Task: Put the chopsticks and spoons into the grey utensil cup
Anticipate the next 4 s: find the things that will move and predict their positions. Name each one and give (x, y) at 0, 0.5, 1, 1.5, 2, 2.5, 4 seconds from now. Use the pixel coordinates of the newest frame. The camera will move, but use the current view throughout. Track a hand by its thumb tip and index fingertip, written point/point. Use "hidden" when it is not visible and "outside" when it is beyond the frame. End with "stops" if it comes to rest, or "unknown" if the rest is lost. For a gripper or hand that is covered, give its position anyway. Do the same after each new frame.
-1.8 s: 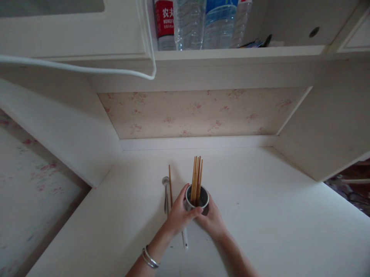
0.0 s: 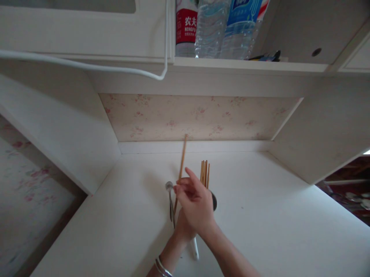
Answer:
wooden chopstick: (180, 175) (222, 177) (216, 183) (211, 181) hidden hidden hidden
large metal spoon: (171, 210) (171, 210) (171, 210) (171, 210) (171, 210) (171, 210) (159, 219)
right hand: (179, 187)/(183, 170) (216, 179)/(213, 179) (211, 182)/(205, 184) (208, 185)/(203, 192) (204, 213)/(211, 189) unknown

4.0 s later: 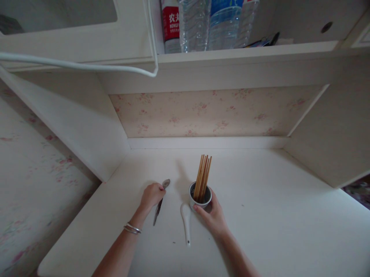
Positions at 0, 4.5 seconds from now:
large metal spoon: (158, 208) (206, 172)
right hand: (195, 206)/(204, 186) (202, 173)/(201, 172)

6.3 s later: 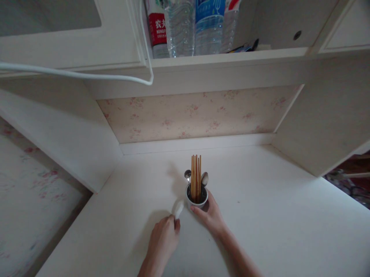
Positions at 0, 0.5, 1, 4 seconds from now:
grey utensil cup: hidden hidden (200, 199) (256, 171)
bunch of wooden chopsticks: hidden hidden (197, 170) (272, 151)
small metal spoon: hidden hidden (189, 176) (261, 151)
large metal spoon: hidden hidden (205, 180) (275, 162)
white ceramic spoon: (177, 211) (175, 188) (197, 182) (261, 164)
left hand: (176, 220)/(177, 226) (177, 190)/(175, 202) (195, 185)/(196, 190) (183, 216)/(186, 225)

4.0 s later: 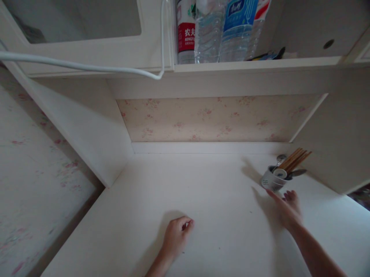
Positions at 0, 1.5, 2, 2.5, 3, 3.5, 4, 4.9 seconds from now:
left hand: (193, 220)/(195, 229) (199, 206)/(196, 217) stops
right hand: (268, 189)/(285, 189) (201, 198)/(202, 210) (200, 199)/(201, 211) (200, 199)/(201, 210) stops

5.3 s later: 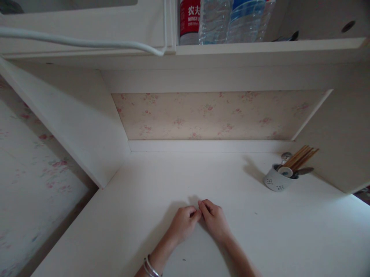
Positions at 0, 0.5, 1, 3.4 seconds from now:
grey utensil cup: (278, 179) (278, 179) (278, 179) (269, 178)
bunch of wooden chopsticks: (300, 158) (300, 158) (300, 158) (289, 157)
small metal spoon: (286, 158) (286, 158) (286, 158) (275, 156)
large metal spoon: (303, 172) (303, 172) (303, 172) (291, 170)
white ceramic spoon: (286, 172) (286, 172) (286, 172) (273, 170)
right hand: (199, 202)/(200, 213) (199, 202)/(200, 213) (199, 202)/(200, 213) (260, 175)/(270, 174)

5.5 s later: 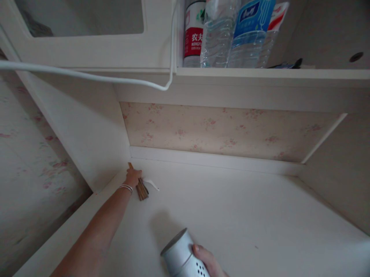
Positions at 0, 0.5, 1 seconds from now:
grey utensil cup: (184, 257) (183, 264) (183, 267)
right hand: (195, 243)/(177, 259) (190, 245)/(174, 268) (188, 245)/(173, 266)

